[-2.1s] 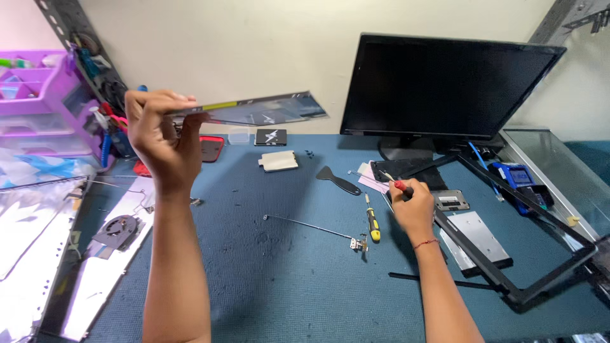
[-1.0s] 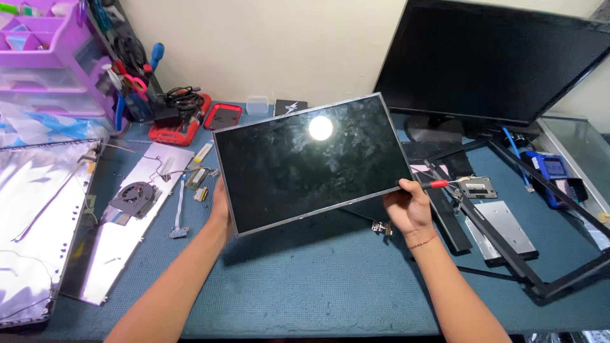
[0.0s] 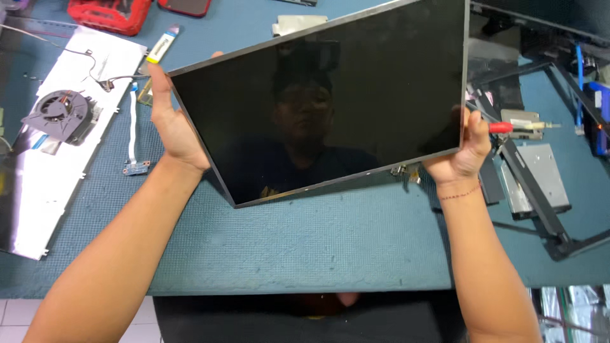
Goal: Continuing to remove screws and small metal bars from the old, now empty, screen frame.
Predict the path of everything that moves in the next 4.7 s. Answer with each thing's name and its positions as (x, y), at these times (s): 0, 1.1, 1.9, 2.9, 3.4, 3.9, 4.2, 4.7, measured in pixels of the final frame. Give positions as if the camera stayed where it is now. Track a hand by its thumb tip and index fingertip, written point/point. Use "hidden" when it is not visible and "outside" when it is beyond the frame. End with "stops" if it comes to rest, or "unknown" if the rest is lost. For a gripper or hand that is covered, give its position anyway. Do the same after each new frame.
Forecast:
laptop LCD panel: (324, 103) (319, 136) (324, 135) (77, 103) (127, 113) (407, 174) (510, 268) outside
red and black screwdriver: (500, 128) (493, 123) (497, 120) (326, 66) (320, 47) (587, 271) outside outside
left hand: (150, 68)/(219, 60) (195, 66)/(230, 59) (192, 62)/(231, 53) outside outside (333, 62)/(352, 76) (506, 138)/(507, 149) outside
right hand: (475, 112)/(466, 138) (446, 109)/(426, 104) (445, 105)/(455, 131) (267, 69)/(280, 88) (283, 42)/(293, 76) (525, 251)/(518, 243) outside outside

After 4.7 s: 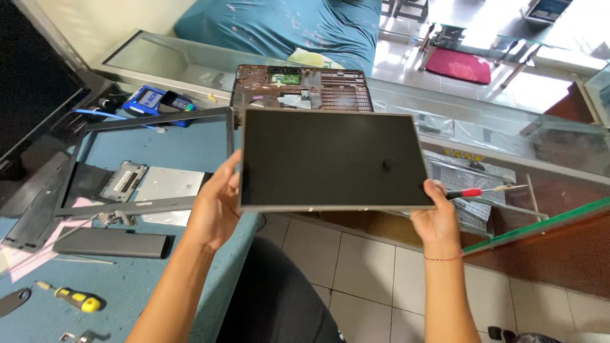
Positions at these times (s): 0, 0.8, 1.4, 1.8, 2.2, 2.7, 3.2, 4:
laptop LCD panel: (332, 160) (436, 127) (458, 125) (459, 123) (457, 124) (457, 124) hidden hidden
red and black screwdriver: (472, 192) (550, 196) (553, 200) (557, 188) (530, 171) (204, 229) outside outside
left hand: (226, 171)/(237, 158) (292, 195)/(299, 181) (286, 199)/(293, 187) (289, 192)/(296, 180) (296, 194)/(294, 204) (177, 264)/(165, 238) outside outside
right hand: (430, 180)/(438, 189) (501, 168)/(512, 186) (508, 171)/(516, 184) (509, 167)/(517, 182) (520, 175)/(528, 172) (228, 232)/(230, 220) outside outside

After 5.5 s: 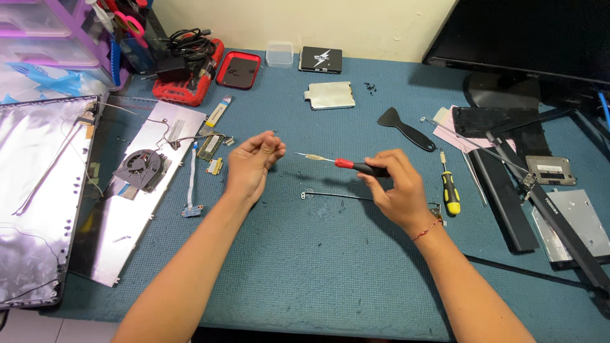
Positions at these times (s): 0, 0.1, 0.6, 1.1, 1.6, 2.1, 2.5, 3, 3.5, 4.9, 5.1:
red and black screwdriver: (344, 164) (344, 162) (337, 170) (337, 169) (335, 171) (338, 169) (336, 169) (336, 169) (334, 171) (342, 159) (343, 160)
left hand: (271, 136)/(273, 135) (286, 143)/(282, 139) (312, 171)/(309, 166) (307, 164)/(307, 160) (291, 146)/(296, 143) (309, 170)/(309, 161) (308, 164)/(309, 161) (303, 155)/(307, 154) (311, 168)/(312, 164) (281, 103)/(282, 99) (282, 102)/(278, 98)
right hand: (361, 171)/(366, 163) (361, 171)/(368, 162) (354, 176)/(359, 167) (352, 178)/(357, 167) (352, 178)/(355, 166) (354, 176)/(358, 165) (351, 179)/(355, 166) (352, 179)/(356, 166) (350, 183)/(354, 167) (356, 171)/(362, 160) (357, 172)/(363, 160)

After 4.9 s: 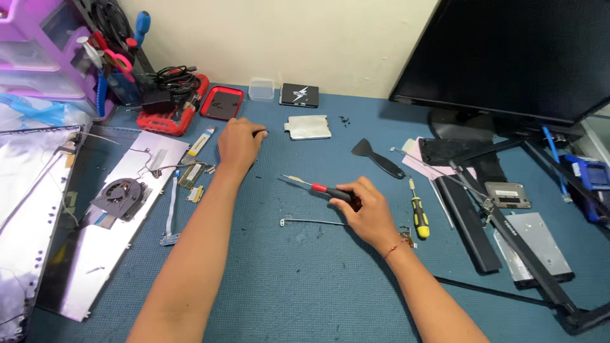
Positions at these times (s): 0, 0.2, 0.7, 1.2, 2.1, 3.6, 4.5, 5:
red and black screwdriver: (319, 188) (320, 188) (319, 188) (328, 181) (303, 162) (303, 173) (354, 171) (356, 169)
left hand: (263, 134)/(263, 131) (263, 134)/(260, 130) (261, 133)/(259, 131) (269, 129)/(262, 132) (284, 168)/(275, 168) (291, 180)/(291, 176) (286, 243)/(289, 232) (300, 269)/(301, 264)
right hand: (333, 198)/(337, 188) (333, 200)/(339, 189) (333, 199)/(338, 188) (337, 195)/(345, 189) (352, 205)/(357, 194) (391, 173)/(423, 147) (391, 170)/(376, 168) (392, 168)/(378, 167)

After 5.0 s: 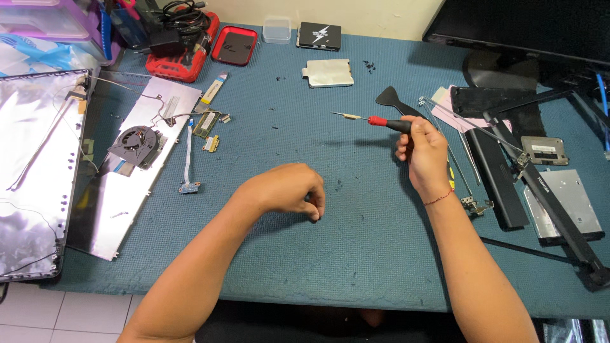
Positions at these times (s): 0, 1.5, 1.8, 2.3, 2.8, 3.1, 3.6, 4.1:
red and black screwdriver: (378, 121) (376, 121) (377, 121) (376, 120) (378, 110) (378, 100) (337, 133) (351, 135)
left hand: (317, 221)/(318, 216) (252, 103)/(244, 104) (247, 103)/(246, 105) (250, 106)/(255, 92) (250, 105)/(252, 93) (250, 94)/(251, 90) (312, 126)/(307, 125) (315, 132)/(320, 134)
right hand: (419, 120)/(403, 118) (417, 116)/(402, 115) (417, 115)/(402, 115) (416, 117)/(402, 115) (414, 117)/(402, 114) (411, 116)/(402, 112) (378, 134)/(365, 133) (380, 137)/(373, 131)

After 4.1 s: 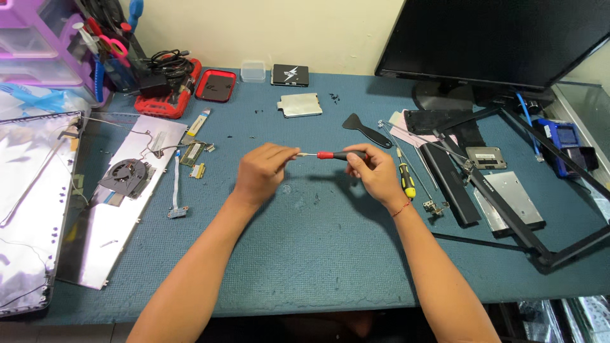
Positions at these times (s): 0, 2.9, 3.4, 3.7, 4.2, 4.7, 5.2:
red and black screwdriver: (325, 155) (369, 203) stops
right hand: (350, 155)/(344, 151) outside unknown

